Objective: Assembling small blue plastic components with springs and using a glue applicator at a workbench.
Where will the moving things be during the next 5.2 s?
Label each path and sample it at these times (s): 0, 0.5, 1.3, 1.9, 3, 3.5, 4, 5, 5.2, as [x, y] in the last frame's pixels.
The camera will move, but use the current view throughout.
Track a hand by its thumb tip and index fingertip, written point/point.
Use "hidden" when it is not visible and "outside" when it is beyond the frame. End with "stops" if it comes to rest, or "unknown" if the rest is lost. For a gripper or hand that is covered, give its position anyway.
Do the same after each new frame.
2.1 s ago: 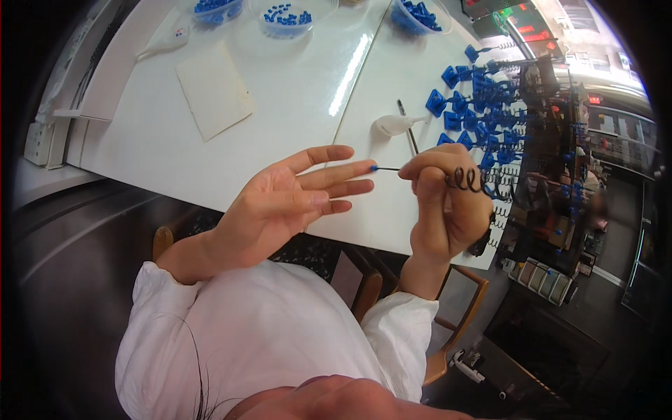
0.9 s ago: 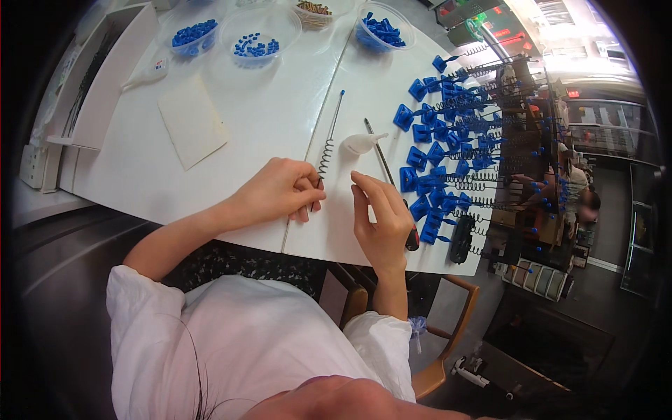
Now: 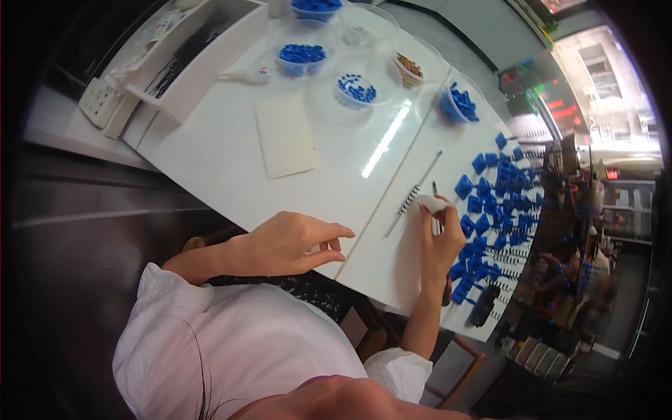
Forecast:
left hand: [338, 259]/[348, 237] [296, 125]/[299, 115] [292, 49]/[295, 41] [290, 44]/[296, 38] [460, 100]/[463, 100] [416, 59]/[415, 59] [402, 78]/[405, 75] [361, 167]/[366, 163] [384, 139]/[386, 137]
right hand: [425, 208]/[434, 201] [428, 212]/[444, 199] [452, 285]/[462, 280] [440, 285]/[452, 278] [391, 251]/[396, 246] stops

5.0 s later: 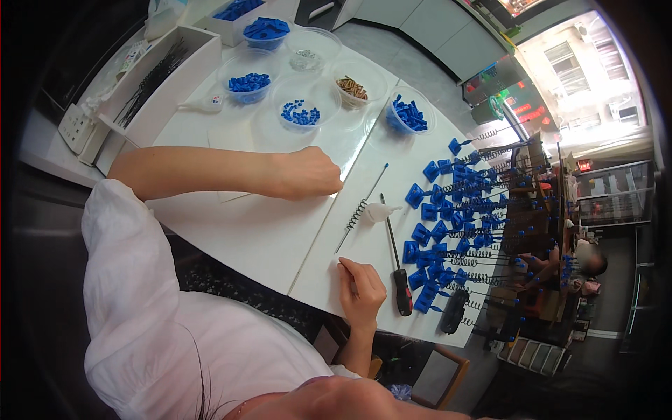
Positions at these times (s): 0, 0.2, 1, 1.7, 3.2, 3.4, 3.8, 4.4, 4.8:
clear bowl of small blue beads: [306, 108] [306, 108] [306, 108] [306, 108] [280, 112] [303, 116] [304, 139] stops
clear bowl of brass tubes: [356, 87] [356, 87] [356, 87] [356, 87] [356, 87] [356, 87] [356, 87] [353, 81] [352, 104]
left hand: [311, 185]/[315, 181] [329, 156]/[331, 154] [308, 59]/[314, 61] [308, 155]/[306, 152] [284, 102]/[290, 96] [291, 114]/[295, 107] [295, 85]/[304, 88] [314, 99]/[330, 82] [299, 103]/[312, 81]
right hand: [343, 265]/[344, 261] [345, 265]/[346, 261] [348, 265]/[349, 260] [347, 266]/[347, 259] [347, 265]/[348, 260] [349, 266]/[349, 261] [351, 264]/[352, 259] [362, 102]/[359, 87] [363, 68]/[361, 54]

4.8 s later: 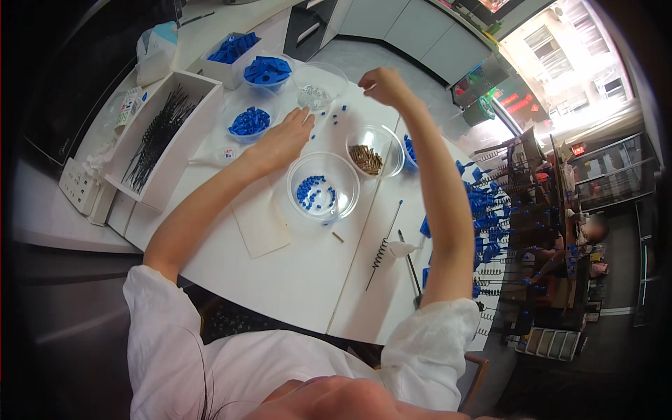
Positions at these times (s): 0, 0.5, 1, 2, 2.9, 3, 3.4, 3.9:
left hand: [302, 144]/[312, 120] [311, 143]/[306, 115] [307, 140]/[308, 127] [295, 136]/[296, 133] [294, 120]/[298, 117] [291, 123]/[295, 120] [292, 124]/[296, 122] [305, 174]/[309, 172]
right hand: [359, 100]/[355, 86] [334, 128]/[328, 112] [331, 128]/[329, 122] [348, 121]/[341, 118] [338, 101]/[335, 95] [336, 100]/[332, 92] [320, 112]/[308, 111] [324, 119]/[318, 119]

